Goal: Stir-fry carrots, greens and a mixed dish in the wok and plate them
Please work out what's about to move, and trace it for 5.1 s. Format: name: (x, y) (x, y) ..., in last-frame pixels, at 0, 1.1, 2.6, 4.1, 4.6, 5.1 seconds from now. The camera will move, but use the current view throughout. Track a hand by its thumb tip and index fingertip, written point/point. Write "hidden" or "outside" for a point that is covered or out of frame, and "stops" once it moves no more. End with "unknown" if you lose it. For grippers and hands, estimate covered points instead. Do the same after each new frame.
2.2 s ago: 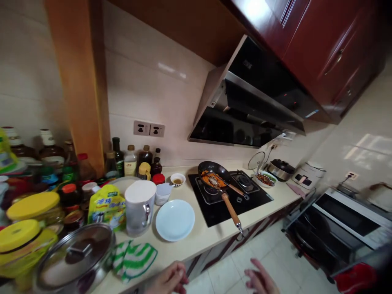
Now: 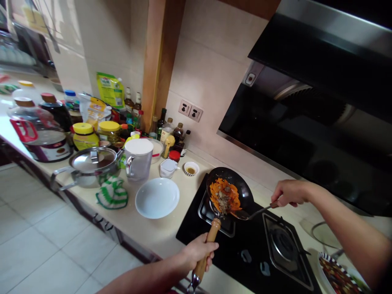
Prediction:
metal spatula with wooden handle: (257, 212) (256, 211) (247, 194) (248, 197) (245, 193) (249, 202)
right hand: (279, 206)/(272, 207) (279, 209)/(273, 208) (267, 198)/(259, 196) (267, 203)/(262, 204) (258, 197)/(254, 197) (269, 208)/(264, 209)

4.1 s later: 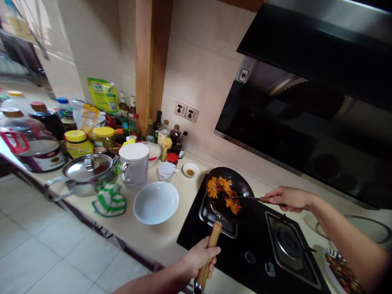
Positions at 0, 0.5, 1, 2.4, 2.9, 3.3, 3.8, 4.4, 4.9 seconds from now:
metal spatula with wooden handle: (248, 198) (245, 193) (250, 202) (240, 202) (244, 201) (240, 208) (259, 216) (262, 192) (249, 180)
stir-fried carrot slices: (223, 193) (230, 197) (229, 193) (223, 196) (221, 191) (223, 192) (229, 190) (223, 195) (222, 198)
right hand: (268, 203)/(263, 204) (259, 197)/(255, 197) (271, 208)/(265, 209) (260, 204)/(255, 207) (262, 202)/(258, 204) (258, 207)/(255, 209) (279, 215)/(276, 217) (285, 198)/(273, 197) (274, 188)/(261, 185)

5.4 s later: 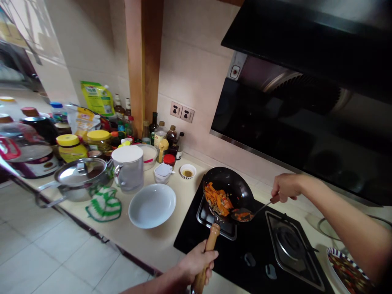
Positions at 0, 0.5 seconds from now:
metal spatula with wooden handle: (258, 211) (248, 206)
right hand: (283, 201)/(274, 201) (271, 203)/(267, 206)

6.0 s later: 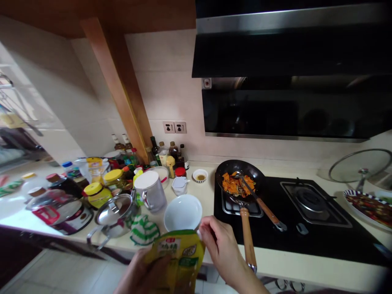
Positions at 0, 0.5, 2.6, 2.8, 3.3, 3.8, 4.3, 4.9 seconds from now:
metal spatula with wooden handle: (260, 203) (260, 203) (260, 203) (260, 203) (255, 196) (264, 194) (266, 197) (263, 194)
yellow-green chicken bouillon pouch: hidden (172, 246) (187, 199) (196, 190) (199, 187) (209, 184) (216, 181) (217, 184)
small white pouch cap: (200, 232) (190, 232) hidden hidden hidden hidden hidden hidden
right hand: (201, 230)/(200, 237) (190, 228)/(192, 235) (190, 211)/(188, 203) (196, 205)/(194, 198) (261, 209)/(262, 195) (274, 211)/(272, 203) stops

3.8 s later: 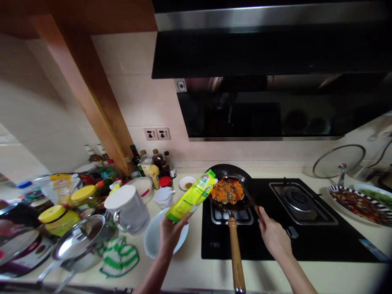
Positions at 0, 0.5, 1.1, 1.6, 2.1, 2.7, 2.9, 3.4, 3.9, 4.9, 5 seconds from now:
metal spatula with wooden handle: (251, 201) (253, 204) (250, 201) (250, 202) (250, 204) (251, 203) (250, 203) (247, 204) (221, 197) stops
yellow-green chicken bouillon pouch: (192, 197) (199, 193) (202, 195) (200, 194) (198, 195) (199, 193) (197, 191) (184, 192) (179, 218) (115, 258) (121, 254)
small white pouch cap: hidden hidden hidden hidden hidden hidden hidden hidden hidden (154, 202) (140, 208)
left hand: (189, 215)/(185, 210) (197, 207)/(192, 206) (197, 209)/(191, 209) (197, 206)/(192, 206) (196, 206)/(191, 207) (195, 206)/(190, 207) (193, 206)/(189, 207) (183, 211)/(184, 204) (161, 254)/(176, 228) (102, 279)/(112, 269) (108, 276)/(116, 266)
right hand: (262, 219)/(260, 210) (265, 223)/(262, 213) (262, 222)/(260, 213) (263, 223)/(261, 214) (263, 224)/(261, 215) (264, 224)/(262, 215) (264, 225)/(262, 215) (256, 220)/(256, 212) (178, 218)/(181, 215) (152, 203)/(154, 198) (139, 211)/(140, 206)

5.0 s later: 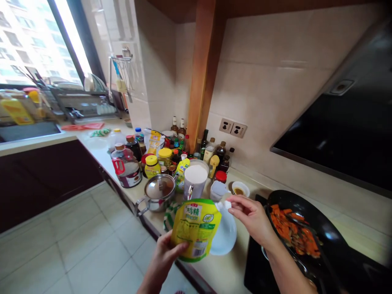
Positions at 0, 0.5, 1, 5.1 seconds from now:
yellow-green chicken bouillon pouch: (196, 230) (206, 238) (211, 243) (182, 129)
small white pouch cap: (228, 204) (237, 213) (240, 219) (187, 118)
left hand: (188, 245)/(189, 236) (198, 254)/(198, 243) (204, 262)/(203, 248) outside
right hand: (229, 208)/(226, 201) (241, 218)/(236, 211) (246, 218)/(238, 212) unknown

